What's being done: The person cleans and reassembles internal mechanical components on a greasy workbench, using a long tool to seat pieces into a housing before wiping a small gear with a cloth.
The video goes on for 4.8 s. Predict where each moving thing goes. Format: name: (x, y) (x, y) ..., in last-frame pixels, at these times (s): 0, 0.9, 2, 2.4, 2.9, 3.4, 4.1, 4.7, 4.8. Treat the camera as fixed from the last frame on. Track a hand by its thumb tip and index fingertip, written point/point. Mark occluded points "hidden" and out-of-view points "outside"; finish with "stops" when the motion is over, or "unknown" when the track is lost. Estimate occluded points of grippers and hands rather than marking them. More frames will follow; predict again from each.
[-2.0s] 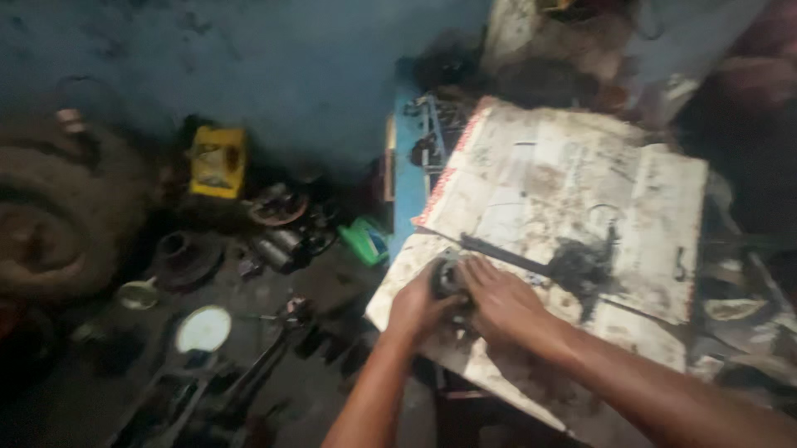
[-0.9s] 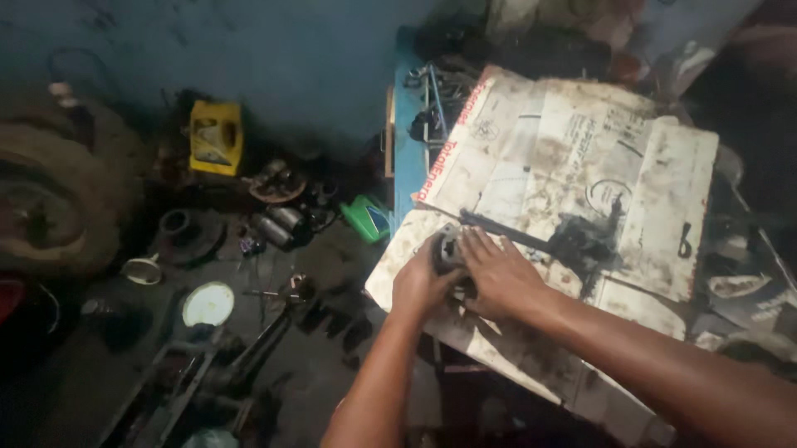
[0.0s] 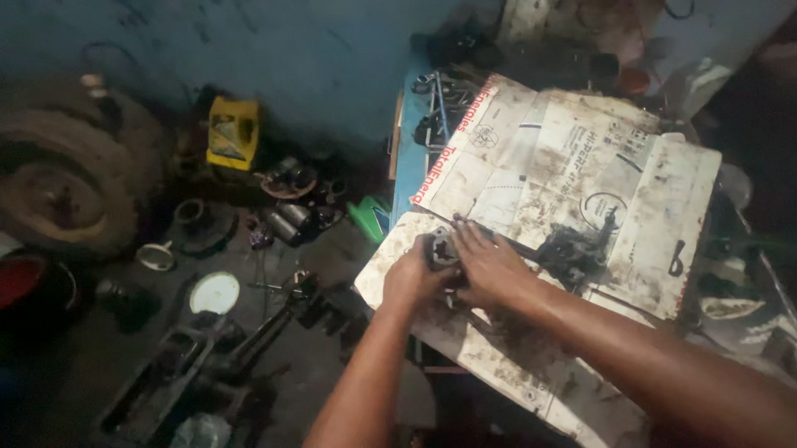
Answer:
left hand: (457, 274)/(430, 241) (457, 266)/(433, 228) (461, 264)/(436, 223) (461, 252)/(436, 221) (461, 273)/(438, 232) (463, 269)/(434, 247) (458, 274)/(438, 237) stops
right hand: (460, 297)/(456, 229) (468, 312)/(465, 240) (471, 305)/(464, 234) (469, 304)/(463, 233) (465, 289)/(461, 221) (465, 314)/(465, 243) (457, 324)/(462, 251) (456, 302)/(458, 231) (456, 315)/(463, 243)

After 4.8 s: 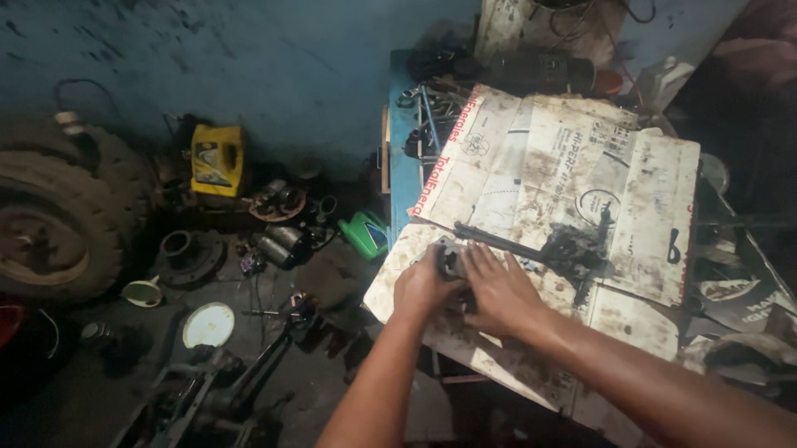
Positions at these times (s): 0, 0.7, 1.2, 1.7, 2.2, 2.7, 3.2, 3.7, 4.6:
left hand: (466, 285)/(440, 249) (462, 281)/(438, 247) (464, 286)/(437, 246) (465, 289)/(438, 247) (466, 287)/(441, 251) (463, 285)/(440, 248) (471, 297)/(433, 245) (468, 289)/(440, 251) (463, 269)/(433, 252)
right hand: (469, 322)/(468, 250) (469, 330)/(467, 257) (465, 308)/(462, 240) (468, 313)/(466, 245) (472, 323)/(468, 251) (471, 293)/(462, 256) (474, 255)/(465, 239) (478, 303)/(468, 246) (469, 316)/(463, 254)

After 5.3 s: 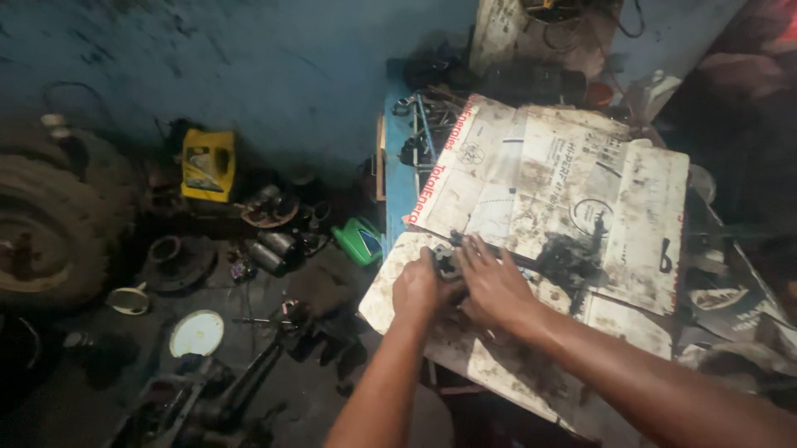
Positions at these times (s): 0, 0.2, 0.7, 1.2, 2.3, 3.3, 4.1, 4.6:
left hand: (465, 285)/(428, 259) (464, 277)/(431, 260) (462, 295)/(428, 258) (463, 292)/(446, 246) (472, 284)/(435, 254) stops
right hand: (469, 308)/(463, 250) (475, 328)/(464, 266) (471, 297)/(464, 263) (483, 298)/(461, 256) (484, 306)/(463, 250) (478, 301)/(472, 250) (470, 311)/(457, 251) (481, 329)/(468, 265)

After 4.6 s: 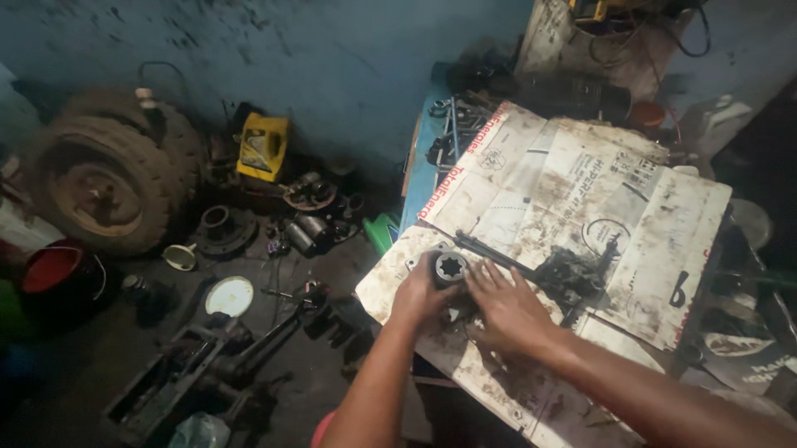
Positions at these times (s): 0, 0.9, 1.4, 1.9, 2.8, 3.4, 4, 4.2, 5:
dark cylindrical gear with star-shaped bore: (450, 270) (448, 274) (451, 272) (454, 276) (461, 272) (460, 273) (465, 284) (452, 272) (456, 271)
left hand: (462, 289)/(437, 253) (464, 292)/(443, 259) (464, 289)/(443, 258) (465, 297)/(444, 260) (463, 297)/(462, 259) (462, 295)/(458, 258) (466, 307)/(463, 269) (453, 296)/(450, 254) (458, 295)/(454, 256)
right hand: (470, 332)/(469, 268) (456, 327)/(460, 266) (462, 323)/(461, 266) (466, 315)/(471, 259) (539, 281)/(542, 237) (511, 282)/(520, 235) (485, 281)/(501, 229) (486, 292)/(503, 239) (446, 288)/(467, 236)

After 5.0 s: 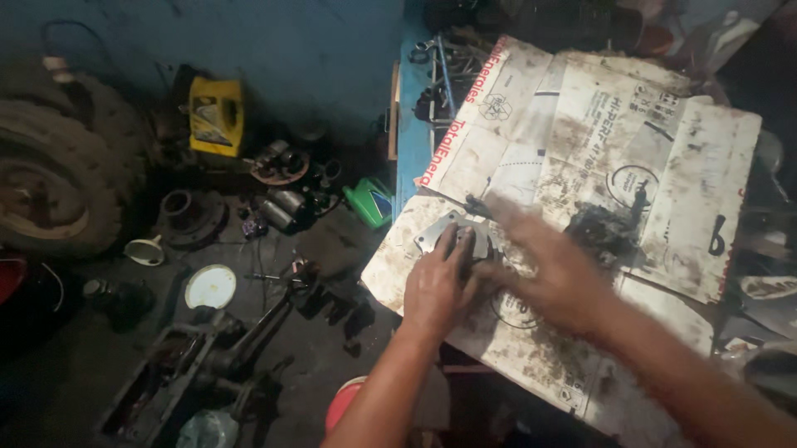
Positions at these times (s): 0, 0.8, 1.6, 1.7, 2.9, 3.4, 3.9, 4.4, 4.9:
dark cylindrical gear with star-shaped bore: (473, 246) (462, 248) (463, 248) (464, 244) (463, 246) (458, 236) (457, 229) (452, 237) (451, 244)
left hand: (480, 273)/(469, 229) (471, 275)/(447, 219) (478, 272)/(451, 223) (479, 270)/(452, 226) (480, 268)/(450, 226) (478, 254)/(444, 215) (475, 253)/(447, 209) (466, 252)/(443, 217) (476, 267)/(441, 226)
right hand: (480, 274)/(488, 205) (451, 305)/(467, 235) (456, 308)/(476, 232) (457, 307)/(480, 231) (468, 318)/(482, 240) (473, 299)/(475, 225) (471, 299)/(467, 224) (465, 308)/(458, 225) (477, 314)/(458, 225)

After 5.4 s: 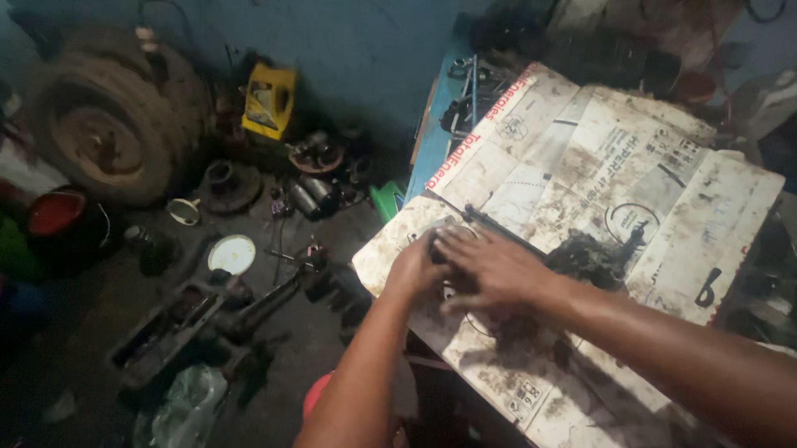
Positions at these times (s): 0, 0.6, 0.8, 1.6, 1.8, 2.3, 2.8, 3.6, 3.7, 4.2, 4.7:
dark cylindrical gear with star-shaped bore: (443, 250) (450, 246) (453, 249) (549, 303) stops
dark greasy rag: (590, 261) (590, 261) (590, 261) (567, 236) (571, 245) (591, 251) (459, 193) (469, 179) (443, 198) (459, 214) (553, 215)
left hand: (454, 270)/(439, 226) (461, 270)/(442, 233) (464, 269)/(443, 231) (547, 333)/(530, 276) (524, 314)/(510, 273) (450, 291)/(426, 243) (460, 200)/(470, 185) (441, 159)/(448, 142) (431, 168)/(443, 157) (419, 194)/(498, 204) (534, 299)/(522, 252)
right hand: (446, 301)/(445, 227) (474, 241)/(461, 224) (521, 262)/(507, 251) (563, 228)/(566, 216) (572, 222)/(576, 209) (599, 249)/(603, 229) (465, 228)/(460, 207) (499, 125)/(428, 163) (490, 153)/(415, 179) (450, 198)/(444, 194) (572, 176)/(542, 197)

